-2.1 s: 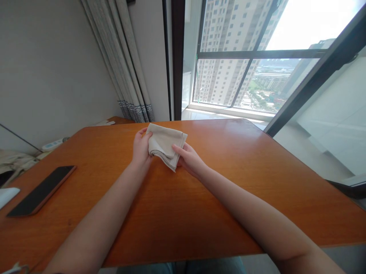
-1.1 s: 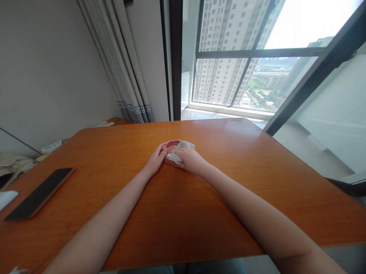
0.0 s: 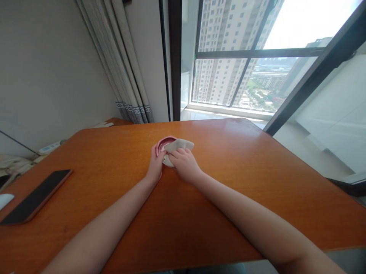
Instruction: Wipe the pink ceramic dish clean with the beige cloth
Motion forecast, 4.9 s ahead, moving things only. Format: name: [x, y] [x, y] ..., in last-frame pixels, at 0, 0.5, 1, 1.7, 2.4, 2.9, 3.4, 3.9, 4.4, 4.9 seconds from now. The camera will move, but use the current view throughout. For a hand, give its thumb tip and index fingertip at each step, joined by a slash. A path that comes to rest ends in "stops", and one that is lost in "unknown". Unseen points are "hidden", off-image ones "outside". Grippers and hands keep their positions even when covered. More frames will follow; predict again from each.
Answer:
left hand: [167, 150]/[162, 142] [167, 150]/[155, 142] [166, 150]/[152, 137] [166, 152]/[159, 143] [168, 154]/[159, 136] [168, 155]/[161, 141] [166, 153]/[164, 144] [166, 152]/[161, 141] [165, 152]/[159, 139] [166, 150]/[158, 140]
right hand: [172, 160]/[169, 159] [172, 158]/[171, 158] [173, 158]/[172, 158] [173, 157]/[171, 157] [176, 155]/[175, 154] [176, 157]/[175, 156] [175, 157]/[174, 157] stops

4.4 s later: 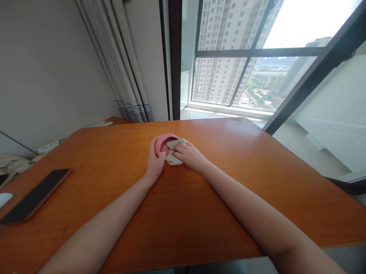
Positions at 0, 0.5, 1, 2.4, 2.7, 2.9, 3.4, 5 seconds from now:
left hand: [165, 151]/[159, 138] [166, 150]/[157, 139] [162, 150]/[157, 142] [161, 146]/[163, 147] unknown
right hand: [174, 157]/[173, 157] [173, 157]/[171, 157] [172, 158]/[169, 158] [172, 159]/[165, 153] [170, 158]/[165, 155] [175, 153]/[173, 155] [170, 160]/[165, 154] [180, 153]/[178, 156]

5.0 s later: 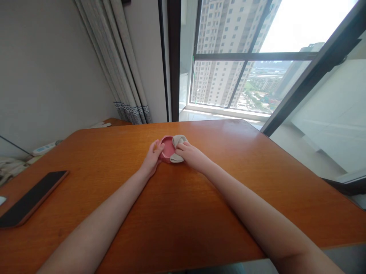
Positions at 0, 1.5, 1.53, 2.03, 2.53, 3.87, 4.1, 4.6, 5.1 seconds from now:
beige cloth: [179, 148] [175, 153] [176, 153] [175, 151] [181, 144] [188, 149] [182, 145] [183, 144] [183, 151]
pink ceramic dish: [170, 149] [165, 147] [167, 147] [164, 151] [167, 154] [173, 148] [174, 157] [171, 149] [170, 150]
left hand: [165, 146]/[161, 141] [156, 145]/[159, 145] [156, 145]/[159, 145] [160, 146]/[162, 143] [159, 146]/[162, 143] [169, 150]/[163, 139] [168, 149]/[168, 144] stops
right hand: [179, 155]/[177, 157] [167, 162]/[164, 160] [167, 162]/[164, 160] [172, 164]/[168, 165] [182, 140]/[174, 139] [180, 151]/[185, 138] [181, 150]/[176, 140] [179, 152]/[181, 136] [178, 154]/[180, 140]

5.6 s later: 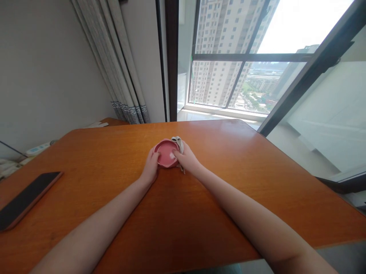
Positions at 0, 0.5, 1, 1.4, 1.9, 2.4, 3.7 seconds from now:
beige cloth: [179, 147] [176, 145] [182, 145] [173, 145] [175, 142] [169, 147] [170, 147]
pink ceramic dish: [167, 153] [169, 156] [169, 150] [162, 153] [164, 153] [159, 154] [159, 155]
right hand: [174, 153]/[172, 142] [178, 154]/[172, 137] [177, 153]/[175, 137] [171, 153]/[170, 140] [177, 152]/[174, 137] [170, 160]/[164, 145] [171, 161]/[165, 146]

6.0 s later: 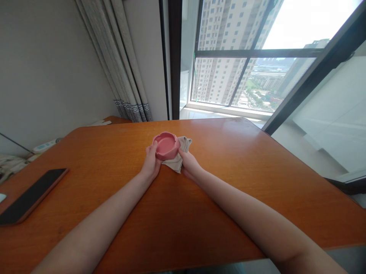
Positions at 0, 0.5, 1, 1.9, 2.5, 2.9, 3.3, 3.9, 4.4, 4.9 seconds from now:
beige cloth: [178, 155] [176, 157] [176, 159] [185, 157] [185, 158] [179, 160] [186, 158] [183, 158] [174, 170] [179, 168]
pink ceramic dish: [166, 146] [163, 148] [163, 149] [172, 151] [173, 151] [164, 149] [174, 153] [171, 154] [165, 148] [185, 145]
left hand: [158, 142]/[158, 139] [155, 143]/[157, 139] [154, 145]/[156, 143] [162, 147]/[163, 144] [166, 147]/[166, 144] [156, 145]/[158, 144] [165, 147]/[165, 142] [162, 147]/[161, 146] [155, 144]/[159, 141] [165, 147]/[168, 145]
right hand: [178, 146]/[177, 140] [178, 145]/[175, 142] [178, 146]/[173, 143] [186, 145]/[182, 142] [187, 143]/[182, 140] [179, 145]/[174, 143] [186, 142]/[181, 141] [184, 143]/[177, 143] [178, 155]/[179, 135] [192, 139]/[189, 138]

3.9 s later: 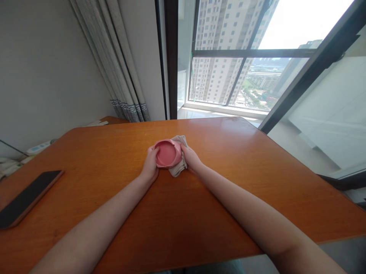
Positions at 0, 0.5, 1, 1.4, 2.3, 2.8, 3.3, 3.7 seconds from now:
beige cloth: [180, 158] [171, 170] [176, 168] [176, 168] [176, 168] [168, 162] [174, 154] [177, 151]
pink ceramic dish: [168, 154] [162, 148] [182, 145] [216, 136] stops
left hand: [158, 147]/[158, 146] [152, 144]/[156, 142] [162, 147]/[165, 145] [182, 168]/[184, 166] [181, 172]/[184, 164] [161, 150]/[160, 144] [139, 146]/[133, 140] [175, 162]/[176, 153]
right hand: [181, 143]/[174, 143] [175, 155]/[176, 135] [189, 139]/[186, 138] [224, 132]/[222, 131] [227, 133]/[226, 130] [172, 154]/[171, 138] [183, 151]/[182, 144] [177, 153]/[179, 144]

